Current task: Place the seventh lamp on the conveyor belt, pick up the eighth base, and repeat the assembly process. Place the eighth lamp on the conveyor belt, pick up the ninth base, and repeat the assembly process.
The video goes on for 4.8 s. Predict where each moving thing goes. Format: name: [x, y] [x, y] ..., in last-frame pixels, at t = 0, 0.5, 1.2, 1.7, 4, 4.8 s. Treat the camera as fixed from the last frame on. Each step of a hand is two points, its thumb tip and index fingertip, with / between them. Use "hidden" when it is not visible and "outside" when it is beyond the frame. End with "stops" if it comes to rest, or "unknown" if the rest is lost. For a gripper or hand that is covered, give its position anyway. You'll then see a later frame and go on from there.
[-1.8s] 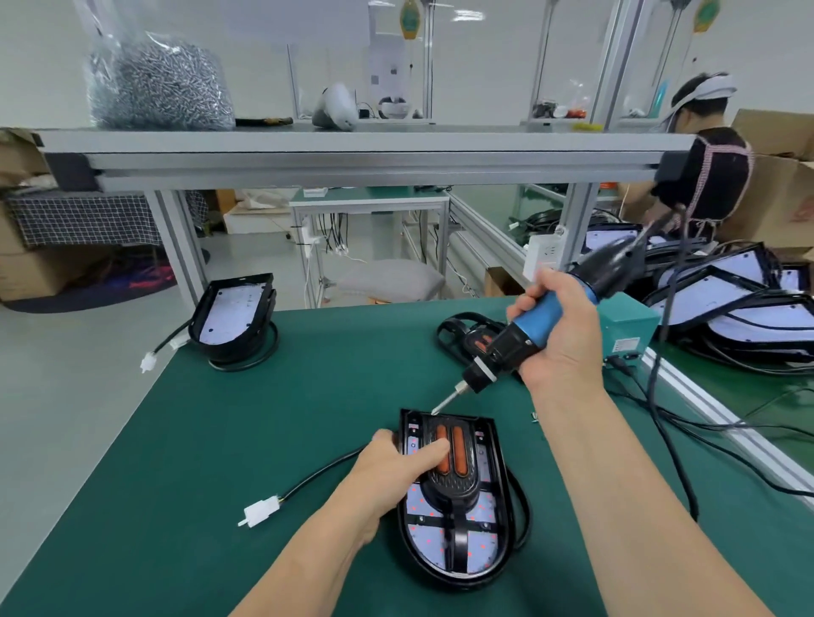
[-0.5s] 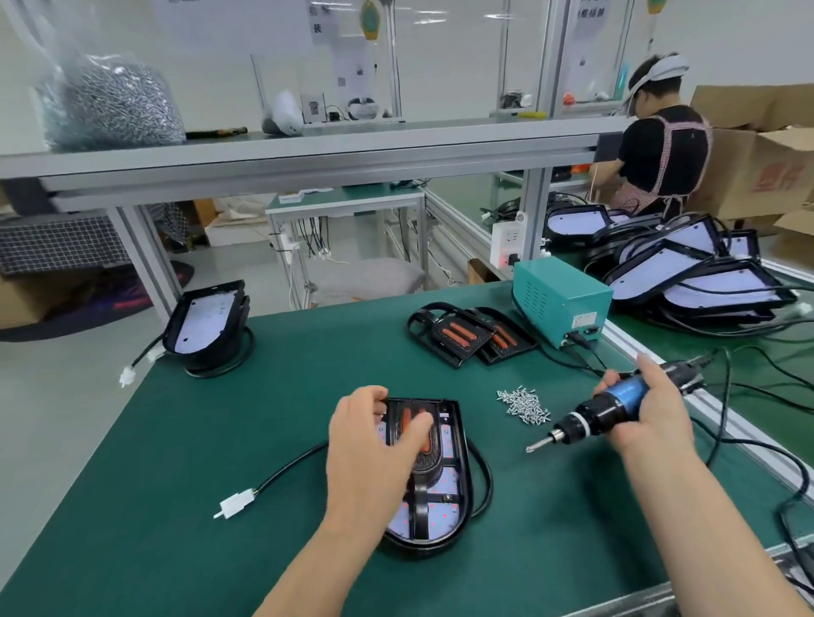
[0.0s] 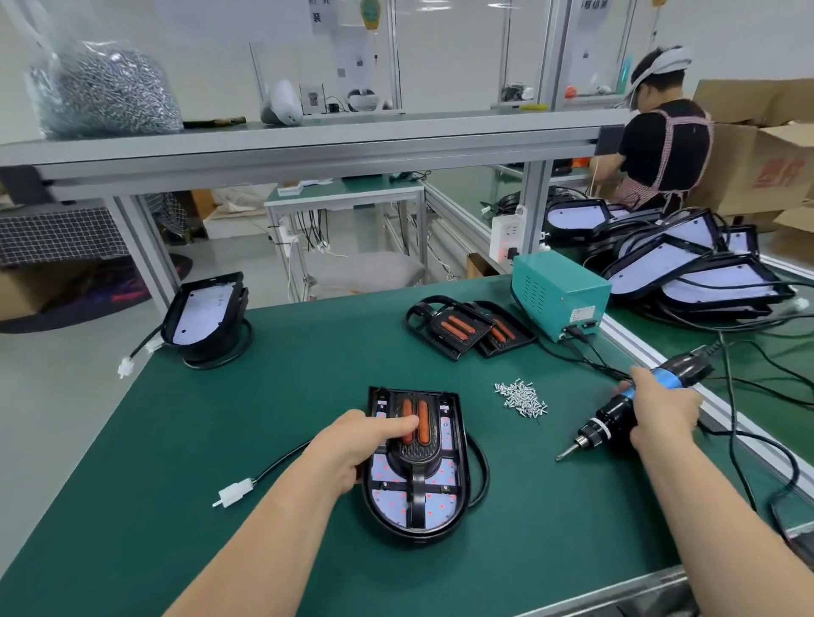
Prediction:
blue and black electric screwdriver: [642, 397] [628, 401] [629, 412] stops
assembled black lamp with orange strips: [416, 462] [403, 443] [415, 452] [444, 464] hidden hidden
left hand: [429, 424]/[404, 430] [403, 405]/[395, 396] [413, 414]/[411, 397] [439, 411]/[432, 401] unknown
right hand: [632, 369]/[659, 386] [621, 375]/[669, 388] [614, 397]/[646, 383] [482, 433]/[468, 429] unknown

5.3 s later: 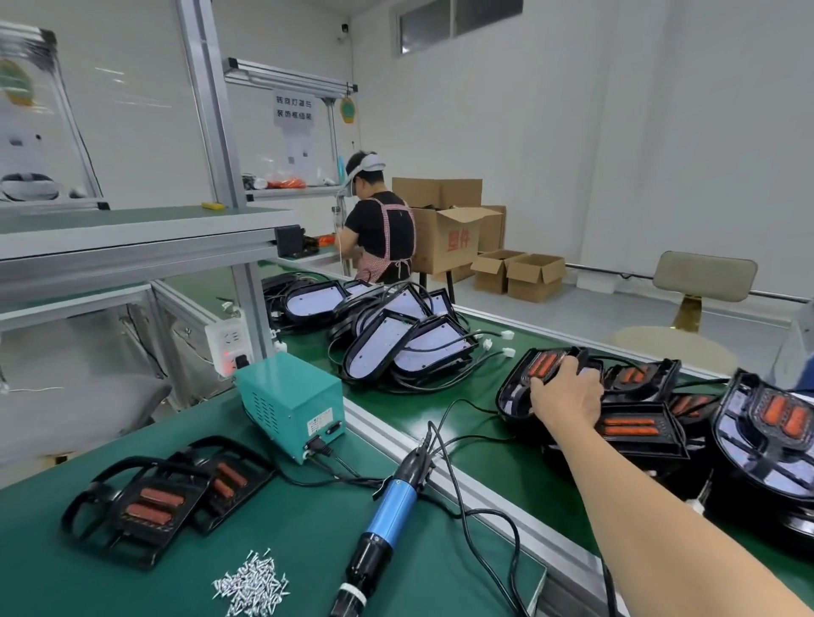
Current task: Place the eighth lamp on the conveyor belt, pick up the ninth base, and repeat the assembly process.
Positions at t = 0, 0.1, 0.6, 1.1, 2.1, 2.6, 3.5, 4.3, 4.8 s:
black lamp cover frame with orange strips: [137, 509] [137, 509] [137, 509] [137, 509] outside outside outside outside outside

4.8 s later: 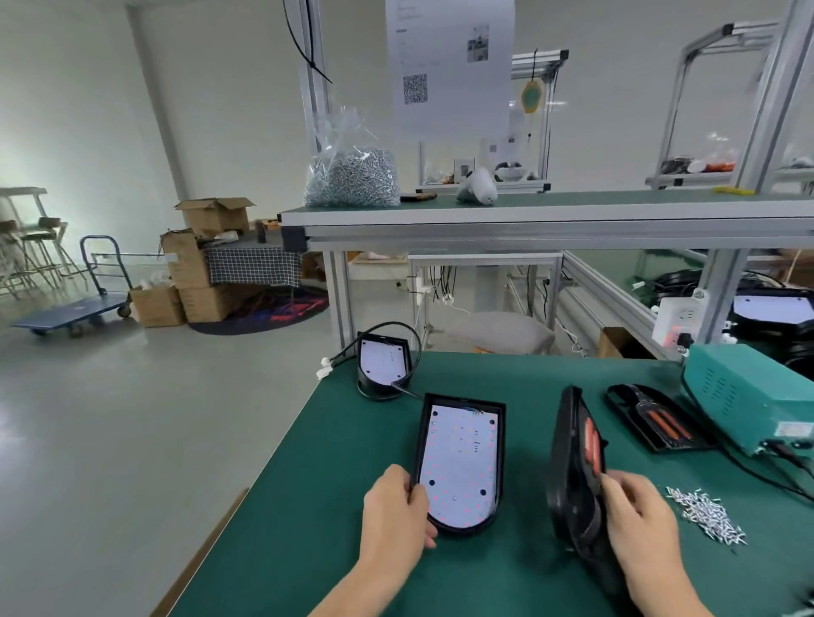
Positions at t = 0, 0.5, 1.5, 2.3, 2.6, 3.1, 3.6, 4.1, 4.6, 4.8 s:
black lamp cover frame with orange strips: [579, 473] [551, 510] [576, 523] [603, 542] [601, 555] [606, 560] [619, 555] stops
black lamp base with white LED panel and cable: [459, 463] [546, 539] [574, 544] [600, 569] [599, 572] [603, 572] [619, 565] stops
left hand: [410, 489]/[410, 498] [506, 553]/[490, 563] [427, 362]/[417, 376] [587, 526]/[548, 474] [558, 499]/[543, 476] [566, 513]/[549, 473] [567, 476]/[526, 444] [652, 465]/[654, 470] [655, 488]/[659, 487] [662, 477]/[667, 484]
right hand: [595, 478]/[590, 484] [587, 493]/[596, 515] [605, 507]/[622, 525] [635, 516]/[647, 511] [635, 532]/[628, 510] [669, 512]/[665, 496] outside outside outside outside

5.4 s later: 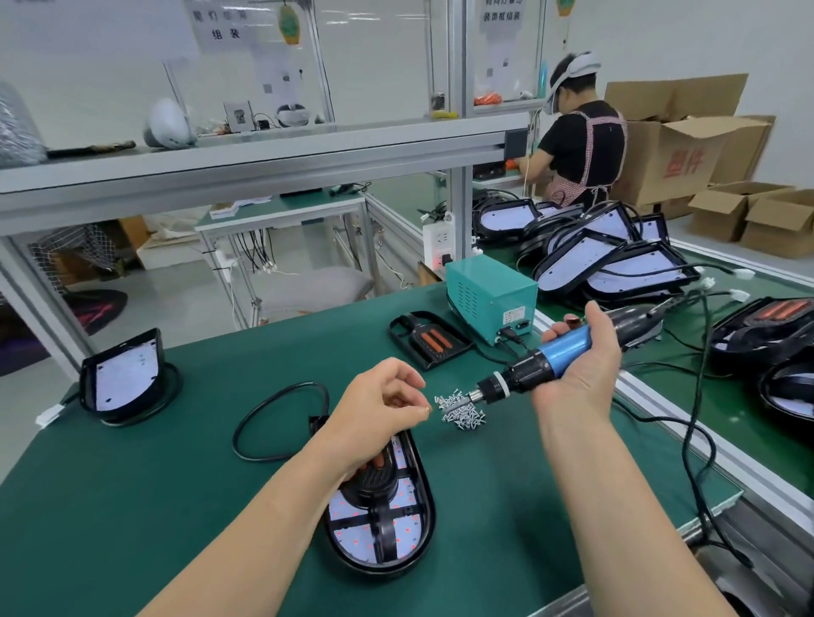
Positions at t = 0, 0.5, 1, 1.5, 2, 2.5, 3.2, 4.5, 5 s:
blue and black electric screwdriver: [562, 351] [524, 342] [500, 332] [435, 317] [427, 301] [408, 309] [396, 307] [530, 314] [552, 377]
small silver screw: [431, 408] [402, 423] [381, 435] [357, 435] [384, 413] [379, 422] [379, 426] hidden hidden
left hand: [427, 411]/[420, 389] [400, 438]/[391, 407] [372, 444]/[373, 415] [362, 447]/[353, 407] [372, 444]/[327, 431] [367, 454]/[338, 432] [368, 453]/[339, 431] [371, 444]/[309, 409] [435, 409]/[434, 408]
right hand: [579, 301]/[577, 322] [538, 282]/[534, 302] [499, 278]/[499, 292] [422, 265]/[440, 279] [405, 257]/[424, 272] [383, 275]/[400, 283] [368, 281]/[387, 289] [518, 278]/[525, 288] [560, 333]/[558, 347]

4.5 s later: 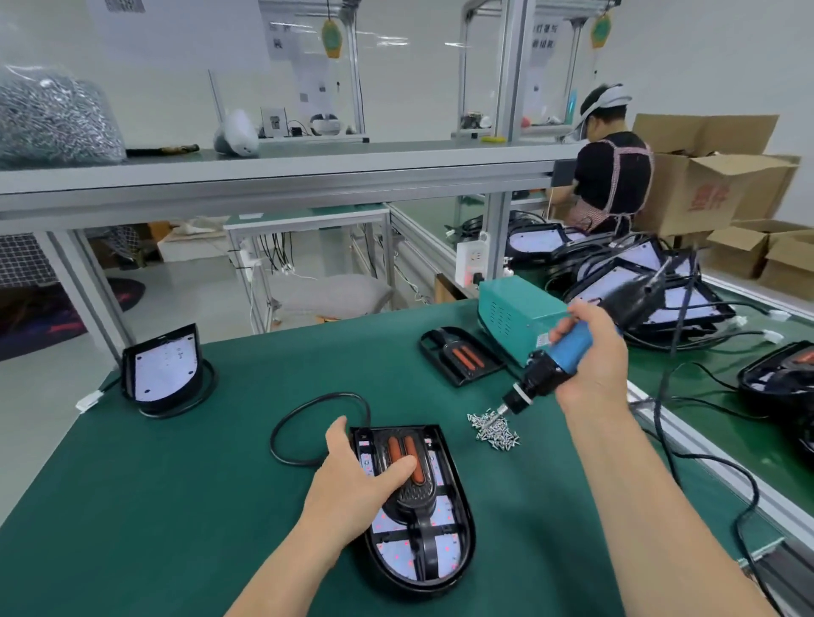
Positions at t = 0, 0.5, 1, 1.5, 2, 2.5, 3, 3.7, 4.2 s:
blue and black electric screwdriver: [579, 341] [590, 404] [594, 404] [595, 408] [604, 399] [585, 405] [580, 410] [567, 371] [505, 374]
small silver screw: hidden hidden hidden hidden [466, 428] [441, 445] [419, 459] [442, 467] [456, 505]
left hand: [413, 456]/[349, 416] [470, 427]/[468, 425] [462, 425]/[462, 427] [474, 420]/[480, 419] [463, 428]/[455, 416] [446, 460]/[445, 449] [417, 467]/[413, 463] [402, 467]/[373, 437] [406, 478]/[367, 483]
right hand: [568, 304]/[575, 315] [600, 361]/[597, 375] [605, 365]/[601, 375] [608, 366]/[604, 376] [622, 351]/[621, 367] [608, 351]/[606, 370] [596, 351]/[597, 371] [563, 319]/[566, 337] [478, 335]/[490, 347]

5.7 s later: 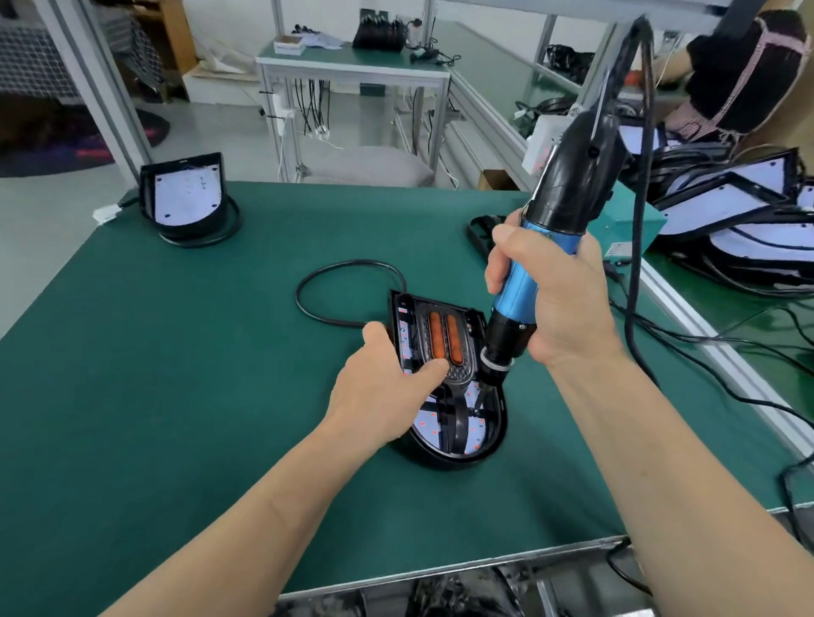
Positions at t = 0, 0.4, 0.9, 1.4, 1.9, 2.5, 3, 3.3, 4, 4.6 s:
blue and black electric screwdriver: [534, 261] [539, 257] [661, 338] [637, 355] [644, 353] [671, 262] [653, 272] [651, 271] [601, 262] [494, 247]
small silver screw: hidden hidden hidden hidden hidden [435, 344] [426, 355] [429, 357] [426, 371] [406, 398]
left hand: [442, 352]/[396, 351] [443, 355]/[399, 353] [446, 315]/[400, 278] [512, 326]/[506, 318] [517, 293]/[525, 295] [428, 364]/[432, 342] [425, 376]/[426, 353] [426, 374]/[430, 358] [377, 316]/[362, 308] [423, 337]/[411, 361]
right hand: [493, 231]/[510, 247] [496, 238]/[502, 244] [692, 281]/[671, 292] [654, 304]/[638, 312] [664, 303]/[647, 313] [721, 176]/[699, 195] [694, 182]/[673, 204] [686, 184]/[670, 209] [603, 182]/[610, 205] [461, 193]/[471, 213]

